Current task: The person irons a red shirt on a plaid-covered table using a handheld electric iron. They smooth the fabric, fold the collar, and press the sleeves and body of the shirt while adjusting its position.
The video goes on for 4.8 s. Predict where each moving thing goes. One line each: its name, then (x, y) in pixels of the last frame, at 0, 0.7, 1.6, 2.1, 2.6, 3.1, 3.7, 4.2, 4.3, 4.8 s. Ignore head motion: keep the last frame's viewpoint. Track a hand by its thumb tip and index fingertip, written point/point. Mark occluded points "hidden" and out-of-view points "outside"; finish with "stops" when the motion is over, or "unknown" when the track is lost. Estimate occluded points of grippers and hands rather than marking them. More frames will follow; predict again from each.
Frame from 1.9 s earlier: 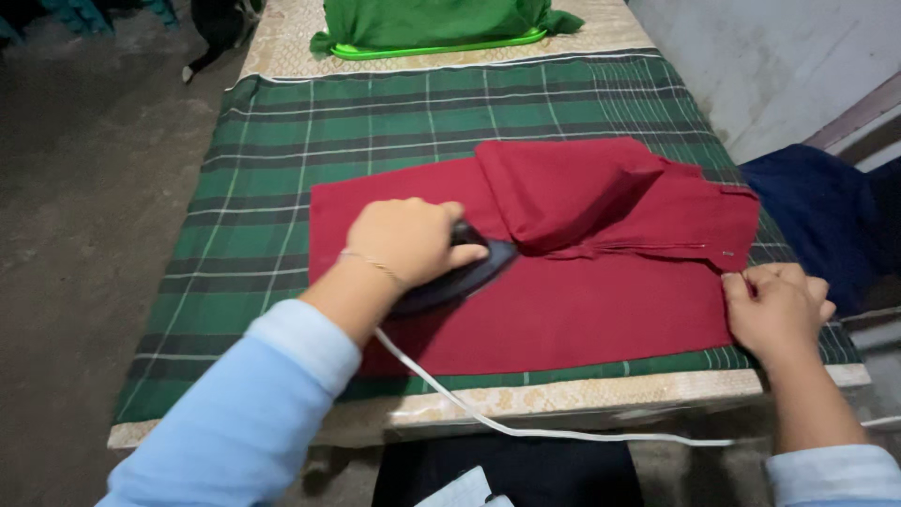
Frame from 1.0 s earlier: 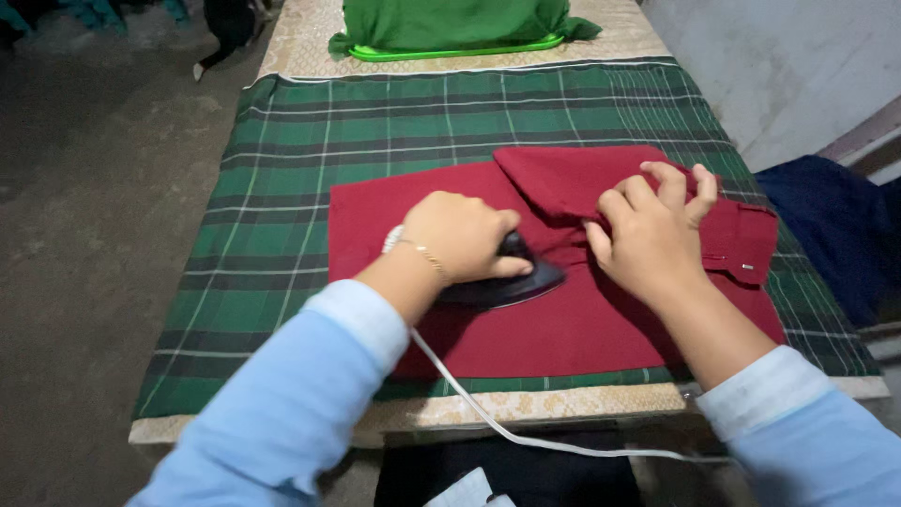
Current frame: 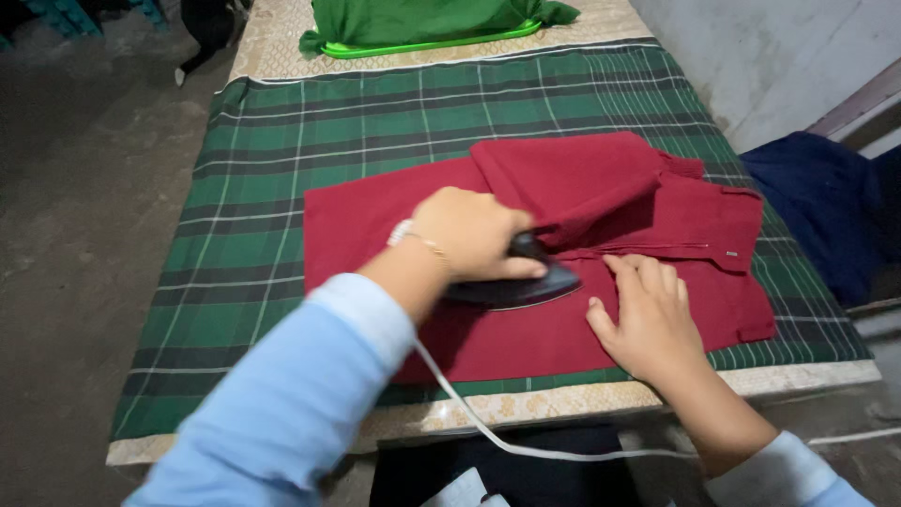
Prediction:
black electric iron with white cord: (498, 277) (484, 264) (453, 275) (388, 292) (354, 319) (321, 353) (333, 383) (431, 377) (382, 380) (330, 323)
left hand: (540, 275)/(512, 239) (529, 255)/(497, 227) (500, 261)/(468, 237) (433, 264)/(389, 254) (390, 299)/(347, 283) (356, 350)/(331, 312) (374, 389)/(350, 346) (485, 379)/(462, 338) (434, 380)/(410, 336) (372, 281)/(329, 279)
right hand: (594, 304)/(611, 257) (599, 303)/(614, 247) (603, 270)/(611, 253) (584, 280)/(588, 276) (587, 280)/(592, 279) (590, 276)/(595, 279) (614, 264)/(607, 279) (613, 262)/(603, 273) (609, 264)/(602, 274) (585, 276)/(591, 271)

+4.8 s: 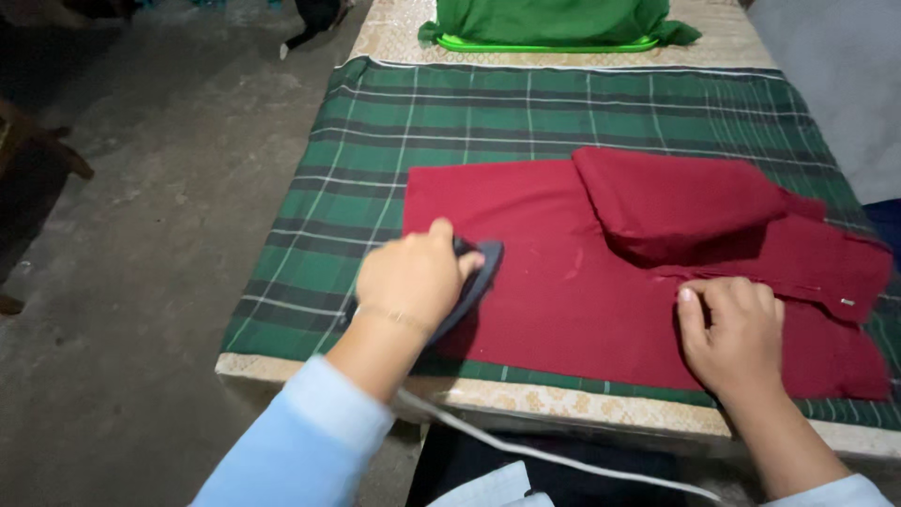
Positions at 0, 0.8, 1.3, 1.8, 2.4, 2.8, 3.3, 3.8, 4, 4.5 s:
black electric iron with white cord: (436, 290) (441, 257) (442, 203) (429, 202) (440, 231) (432, 258) (437, 276) (506, 333) (462, 342) (483, 333)
left hand: (483, 258)/(441, 251) (490, 230)/(454, 216) (474, 164)/(435, 171) (431, 156)/(406, 149) (453, 174)/(423, 177) (452, 202)/(417, 207) (467, 226)/(433, 222) (555, 342)/(525, 292) (513, 354)/(483, 308) (545, 326)/(499, 293)
right hand: (682, 295)/(687, 291) (539, 357)/(551, 298) (538, 360)/(548, 297) (541, 360)/(555, 301) (541, 360)/(555, 300) (539, 352)/(554, 295) (540, 355)/(559, 296) (614, 332)/(626, 300) (624, 334)/(632, 300) (609, 335)/(624, 298)

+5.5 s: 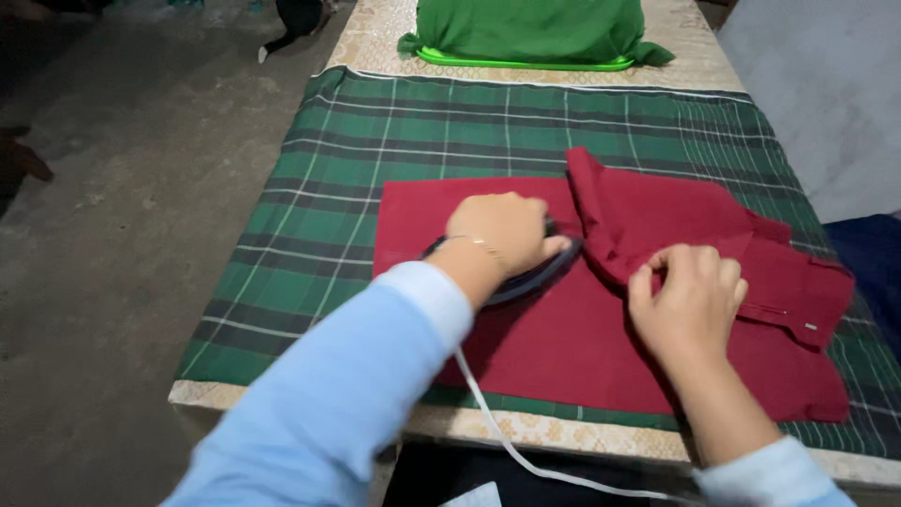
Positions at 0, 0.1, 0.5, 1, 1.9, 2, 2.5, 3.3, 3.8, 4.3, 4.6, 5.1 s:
black electric iron with white cord: (511, 262) (494, 275) (510, 249) (531, 220) (512, 204) (532, 200) (523, 196) (571, 232) (554, 234) (497, 230) (531, 215) (471, 217)
left hand: (571, 244)/(534, 225) (545, 262)/(511, 241) (558, 241)/(522, 217) (587, 208)/(551, 182) (558, 195)/(526, 163) (581, 190)/(544, 160) (573, 189)/(543, 155) (635, 183)/(594, 185) (611, 175)/(575, 190) (542, 186)/(509, 196) (579, 171)/(546, 179) (510, 179)/(481, 187)
right hand: (645, 271)/(660, 263) (634, 307)/(658, 281) (575, 424)/(571, 373) (582, 417)/(582, 404) (586, 413)/(588, 404) (586, 412)/(588, 405) (585, 414)/(591, 412) (585, 418)/(591, 394) (677, 283)/(658, 267) (637, 176)/(612, 167) (647, 275)/(645, 256) (638, 163)/(634, 161)

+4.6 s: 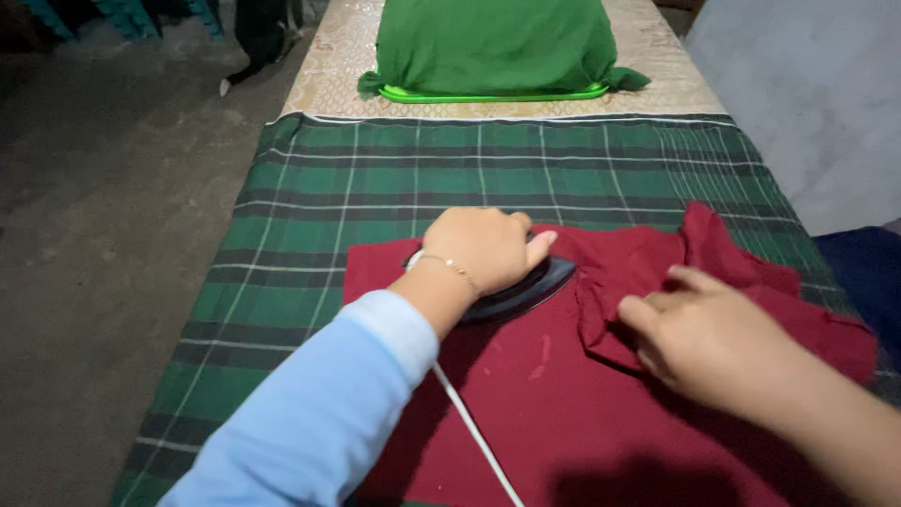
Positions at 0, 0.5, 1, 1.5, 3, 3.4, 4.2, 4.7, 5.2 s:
black electric iron with white cord: (503, 283) (435, 290) (527, 260) (509, 258) (478, 279) (482, 275) (478, 262) (481, 252) (529, 215)
red garment: (600, 361) (590, 354) (598, 351) (596, 347) (583, 334) (576, 342) (576, 332) (575, 328) (573, 322)
left hand: (553, 236)/(517, 239) (475, 248)/(445, 251) (577, 213)/(540, 226) (552, 213)/(519, 222) (522, 238)/(487, 246) (522, 232)/(491, 244) (518, 217)/(486, 230) (522, 208)/(492, 219) (576, 181)/(546, 190)
right hand: (639, 349)/(634, 327) (615, 207)/(611, 203) (632, 230)/(643, 230) (727, 196)/(713, 236) (585, 247)/(568, 253) (592, 241)/(602, 237) (600, 234)/(614, 219) (622, 203)/(621, 210) (642, 179)/(633, 167)

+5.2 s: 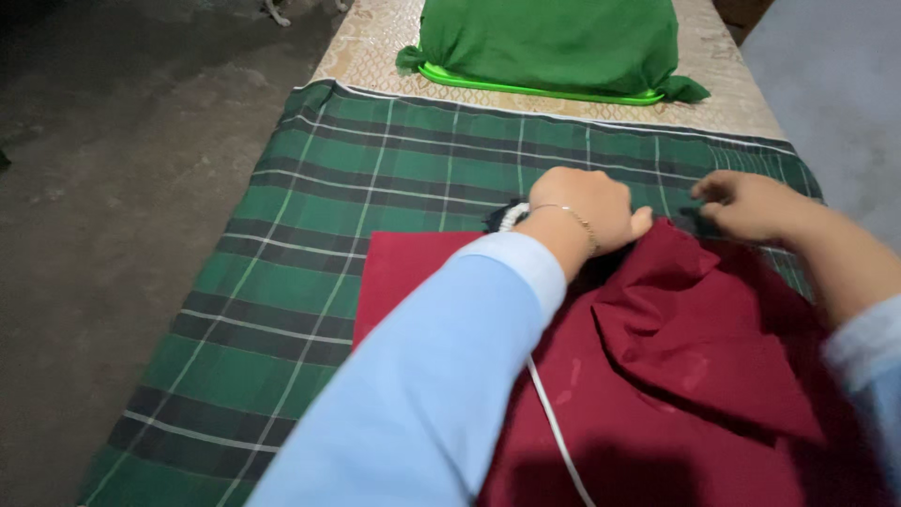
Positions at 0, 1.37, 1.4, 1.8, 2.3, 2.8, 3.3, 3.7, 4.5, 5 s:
black electric iron with white cord: (584, 242) (555, 279) (558, 278) (579, 265) (582, 275) (572, 275) (600, 273) (622, 276) (511, 322) (494, 354)
red garment: (619, 370) (618, 379) (617, 380) (613, 382) (629, 403) stops
left hand: (650, 214)/(607, 216) (617, 244)/(571, 247) (622, 243)/(576, 245) (643, 228)/(598, 234) (652, 238)/(608, 236) (641, 240)/(597, 237) (671, 247)/(627, 240) (693, 246)/(645, 244) (574, 285)/(528, 280) (555, 321)/(510, 314)
right hand: (706, 212)/(696, 197) (676, 271)/(672, 272) (680, 271)/(680, 272) (728, 279)/(681, 234) (749, 368)/(699, 340) (790, 276)/(787, 267) (789, 284)/(765, 306) (785, 289)/(764, 310) (802, 259)/(832, 246) (575, 489)/(576, 443)

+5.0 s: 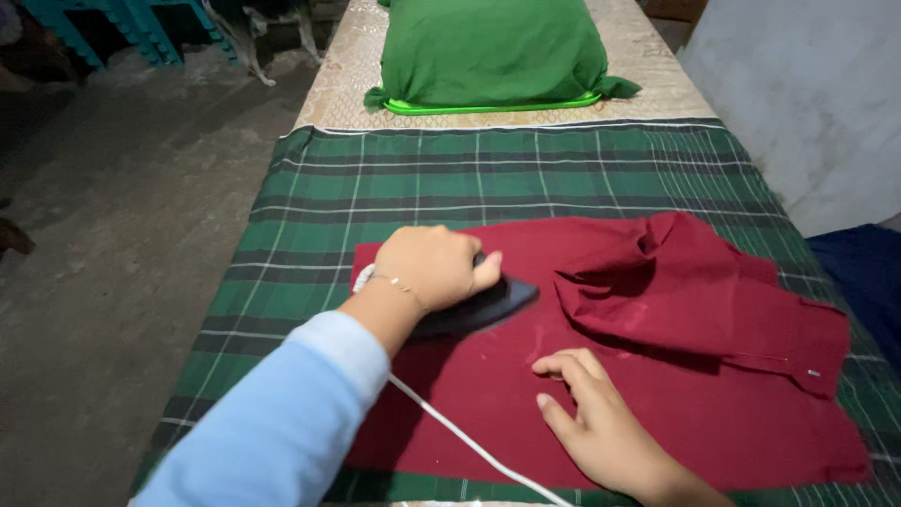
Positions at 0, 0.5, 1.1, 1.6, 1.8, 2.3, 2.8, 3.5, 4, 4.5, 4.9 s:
black electric iron with white cord: (456, 299) (395, 247) (383, 247) (389, 263) (403, 276) (441, 321) (508, 338) (627, 383) (712, 426) (733, 422) (767, 405)
left hand: (498, 260)/(467, 267) (424, 193)/(404, 205) (402, 186)/(380, 205) (416, 213)/(400, 219) (437, 235)/(420, 236) (488, 291)/(458, 287) (560, 311)/(523, 309) (692, 365)/(640, 351) (813, 415)/(727, 382) (828, 414)/(748, 369) (874, 394)/(788, 352)
right hand: (539, 398)/(536, 362) (539, 406)/(531, 362) (537, 403)/(532, 357) (540, 396)/(536, 353) (539, 397)/(537, 356) (569, 434)/(572, 379) (680, 435)/(721, 374) (807, 404)/(826, 417) (816, 399)/(826, 425) (823, 396)/(825, 419) (868, 398)/(867, 412)

